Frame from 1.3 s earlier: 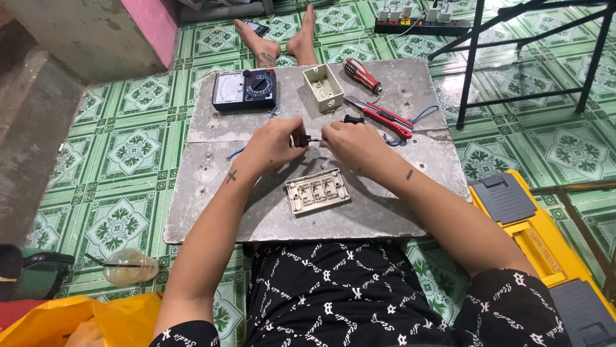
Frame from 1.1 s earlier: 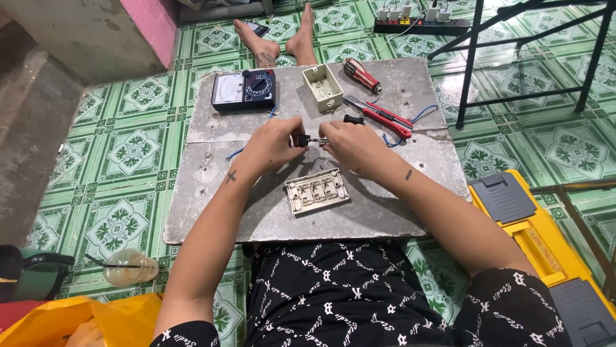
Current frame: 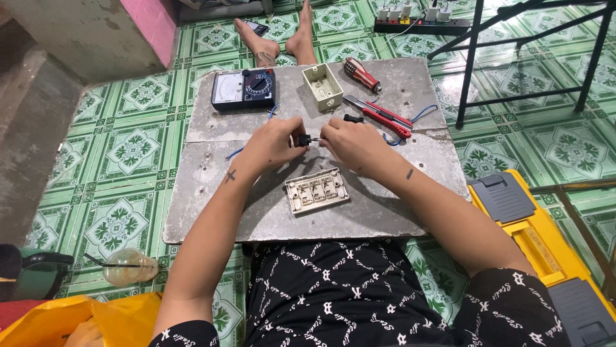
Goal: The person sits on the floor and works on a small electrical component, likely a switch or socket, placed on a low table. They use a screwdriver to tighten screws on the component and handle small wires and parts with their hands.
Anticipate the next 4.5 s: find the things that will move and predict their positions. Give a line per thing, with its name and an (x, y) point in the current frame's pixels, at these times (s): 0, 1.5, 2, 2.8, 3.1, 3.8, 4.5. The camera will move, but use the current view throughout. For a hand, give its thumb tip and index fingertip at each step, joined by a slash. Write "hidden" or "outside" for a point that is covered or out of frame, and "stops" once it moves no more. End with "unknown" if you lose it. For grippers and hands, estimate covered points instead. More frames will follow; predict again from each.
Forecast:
thin metal screwdriver: (319, 140) (327, 155) hidden hidden hidden hidden (329, 155)
left hand: (302, 151)/(300, 138) (301, 142)/(300, 128) (306, 135)/(309, 118) (309, 141)/(311, 122) (310, 146)/(312, 126) stops
right hand: (326, 143)/(329, 136) (339, 159)/(339, 153) (322, 167)/(323, 170) (327, 161)/(324, 161) (330, 157)/(325, 158) (323, 150)/(314, 155) (318, 144)/(317, 144)

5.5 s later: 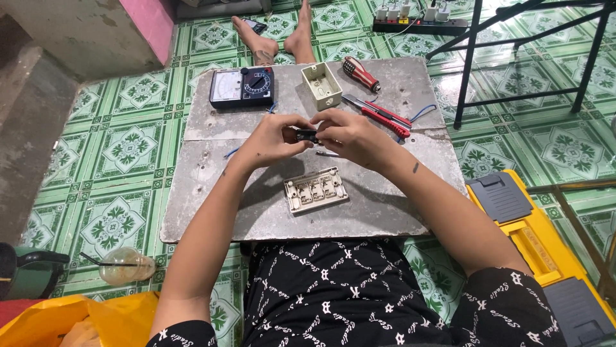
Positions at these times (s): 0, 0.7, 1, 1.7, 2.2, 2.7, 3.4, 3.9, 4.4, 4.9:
black socket module: (306, 135) (307, 136) (307, 136) (306, 137) (304, 136) (300, 140) (298, 145) stops
thin metal screwdriver: (329, 154) (329, 154) (329, 154) (329, 154) (329, 154) (334, 157) (327, 149) (322, 143) stops
left hand: (309, 146)/(315, 130) (310, 149)/(316, 132) (308, 147)/(316, 131) (308, 148)/(316, 132) (307, 144)/(314, 127) (304, 149)/(310, 132) (301, 153)/(305, 140) stops
right hand: (323, 137)/(318, 137) (325, 139)/(321, 138) (324, 136)/(318, 136) (324, 138)/(320, 137) (341, 147)/(341, 144) (349, 161)/(347, 158) (341, 155)/(339, 149) (334, 145)/(337, 140) stops

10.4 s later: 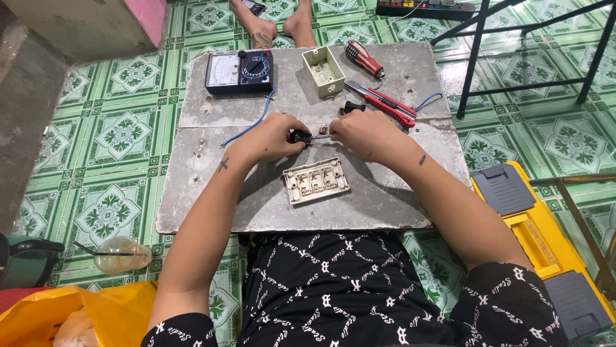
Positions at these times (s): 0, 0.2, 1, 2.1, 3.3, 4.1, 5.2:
black socket module: (300, 137) (300, 136) (301, 135) (309, 154) (304, 182) stops
thin metal screwdriver: (325, 136) (325, 135) (330, 141) hidden (358, 147) stops
left hand: (302, 145)/(306, 130) (302, 146)/(306, 130) (305, 144)/(309, 129) (288, 154)/(296, 113) (304, 211)/(299, 157) (303, 209)/(300, 161) (303, 207)/(302, 167)
right hand: (335, 138)/(337, 137) (336, 136)/(339, 136) (345, 145)/(344, 141) (322, 165)/(304, 143) (312, 196)/(298, 171) (313, 158)/(309, 150) (340, 136)/(338, 127)

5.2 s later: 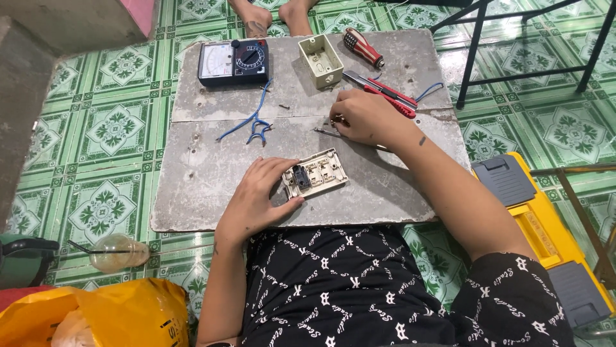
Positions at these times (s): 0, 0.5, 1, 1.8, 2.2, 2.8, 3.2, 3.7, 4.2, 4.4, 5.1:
tiny metal screw: hidden hidden hidden hidden hidden (308, 112) (315, 112) (318, 93) (315, 97) stops
left hand: (301, 203)/(299, 162) (300, 202)/(299, 162) (301, 202)/(300, 163) (300, 202)/(300, 162) (303, 202)/(303, 164) (301, 164)/(308, 143) (309, 120)/(313, 115) (312, 101)/(313, 100) (309, 102)/(311, 103) (312, 102)/(312, 105) (314, 105)/(314, 107)
right hand: (338, 128)/(336, 119) (331, 128)/(328, 118) (312, 137)/(310, 125) (309, 128)/(315, 124) (311, 125)/(317, 119) (310, 121)/(313, 128) (316, 112)/(310, 119) (317, 94)/(313, 101) (320, 95)/(312, 101) (316, 102)/(312, 103) (319, 105)/(318, 107)

